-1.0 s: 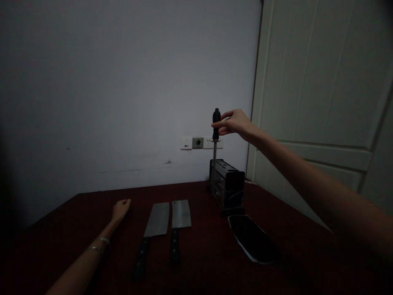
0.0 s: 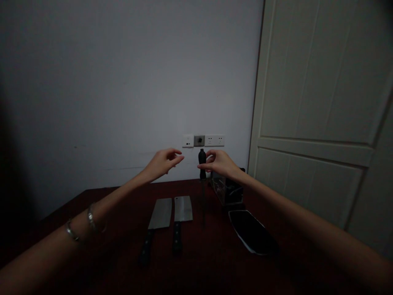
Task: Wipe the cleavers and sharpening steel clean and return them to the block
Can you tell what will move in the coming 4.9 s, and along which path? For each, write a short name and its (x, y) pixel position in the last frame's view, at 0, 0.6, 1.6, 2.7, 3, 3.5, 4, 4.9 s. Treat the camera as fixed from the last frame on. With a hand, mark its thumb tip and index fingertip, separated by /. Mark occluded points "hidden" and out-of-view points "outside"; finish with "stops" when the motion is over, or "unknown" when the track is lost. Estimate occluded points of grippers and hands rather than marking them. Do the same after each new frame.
black-handled sharpening steel: (203, 184) (202, 186) (204, 203) (201, 218) stops
left hand: (183, 157)/(182, 157) (205, 158)/(200, 163) (210, 234)/(216, 223) (208, 254)/(212, 243) (209, 258)/(213, 247) (208, 259)/(212, 248) (208, 256)/(213, 243) (211, 260)/(210, 247)
right hand: (198, 167)/(204, 161) (196, 169)/(200, 163) (209, 202)/(211, 214) (202, 227)/(206, 230) (202, 230)/(206, 233) (202, 232)/(205, 234) (203, 232)/(207, 235) (196, 232)/(207, 237)

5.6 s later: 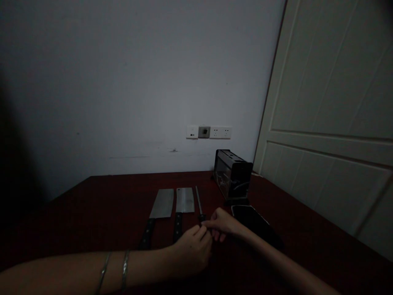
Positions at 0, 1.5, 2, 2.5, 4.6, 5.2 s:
black knife block: (232, 176) (235, 174) (234, 174) (220, 160) (124, 190) (124, 190)
left hand: (211, 255)/(210, 245) (231, 155)/(236, 168) (231, 156)/(235, 168) (216, 139)/(219, 150) (115, 169)/(120, 177) (151, 133)/(153, 128)
right hand: (202, 223)/(210, 231) (244, 157)/(239, 162) (242, 158)/(238, 161) (231, 140)/(224, 146) (144, 176)/(143, 178) (232, 205)/(225, 200)

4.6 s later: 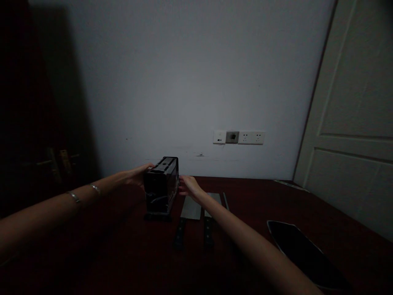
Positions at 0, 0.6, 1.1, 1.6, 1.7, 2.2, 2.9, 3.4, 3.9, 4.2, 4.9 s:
black-handled sharpening steel: (227, 206) (227, 206) (227, 206) (227, 206) (227, 206) (227, 206) (227, 206) (227, 206) (227, 206) (233, 225) (250, 225)
black cloth with pale edging: (304, 252) (304, 252) (307, 252) (261, 237) (241, 240) (136, 255) (137, 263) stops
left hand: (157, 169)/(160, 176) (189, 139)/(190, 135) (257, 205)/(261, 203) (231, 232)/(233, 229) (209, 230)/(213, 229) (134, 224)/(139, 218) (191, 209)/(196, 210) (188, 183)/(186, 183) (194, 202)/(191, 204) (211, 226)/(201, 224) (216, 224)/(209, 224)
right hand: (178, 176)/(177, 178) (270, 219)/(260, 211) (290, 226)/(280, 222) (252, 199)/(249, 198) (240, 205)/(239, 205) (162, 262)/(161, 235) (233, 204)/(228, 198) (250, 211)/(246, 208) (234, 219)/(243, 232) (231, 230)/(237, 239) (250, 231)/(257, 242)

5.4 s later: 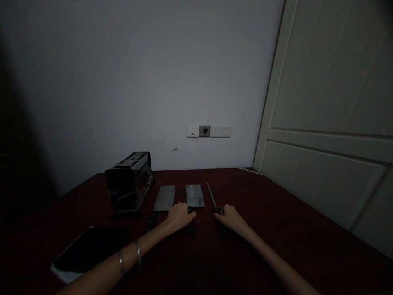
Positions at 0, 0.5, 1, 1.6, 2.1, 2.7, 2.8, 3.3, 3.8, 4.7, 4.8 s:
long black-handled cleaver: (161, 205) (161, 205) (160, 208) (172, 206) stops
left hand: (193, 212)/(186, 213) (186, 208)/(175, 210) (156, 221)/(148, 221) (169, 220)/(162, 220) (167, 192)/(162, 199) (165, 186)/(162, 185) stops
right hand: (215, 213)/(220, 221) (212, 213)/(220, 219) (220, 194)/(225, 206) (228, 195)/(233, 208) (227, 197)/(230, 201) (221, 194)/(222, 190) (221, 195)/(222, 190) unknown

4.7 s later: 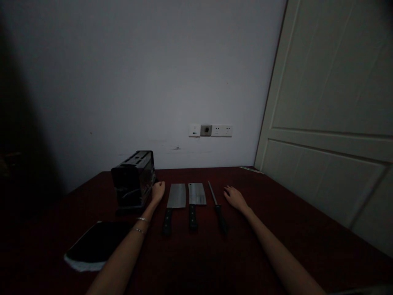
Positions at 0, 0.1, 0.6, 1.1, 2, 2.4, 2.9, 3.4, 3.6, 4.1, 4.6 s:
long black-handled cleaver: (175, 203) (175, 203) (175, 203) (175, 203) (175, 203) (175, 203) (176, 203) (176, 203) (176, 204) (177, 204) (183, 188)
right hand: (223, 193)/(223, 189) (223, 193)/(224, 189) (225, 193)/(224, 188) (225, 192)/(224, 188) (222, 179)/(222, 183) (166, 209)/(175, 210) (162, 207)/(169, 209) (163, 205)/(170, 208) (165, 206)/(169, 208) (167, 206)/(169, 208) (172, 195)/(178, 199)

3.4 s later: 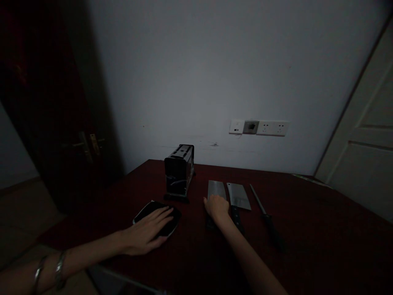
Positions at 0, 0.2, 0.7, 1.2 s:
long black-handled cleaver: (216, 199) (216, 200) (217, 200) (225, 186)
right hand: (205, 198)/(211, 202) (207, 200)/(211, 203) (210, 200)/(210, 203) (217, 191)/(221, 196)

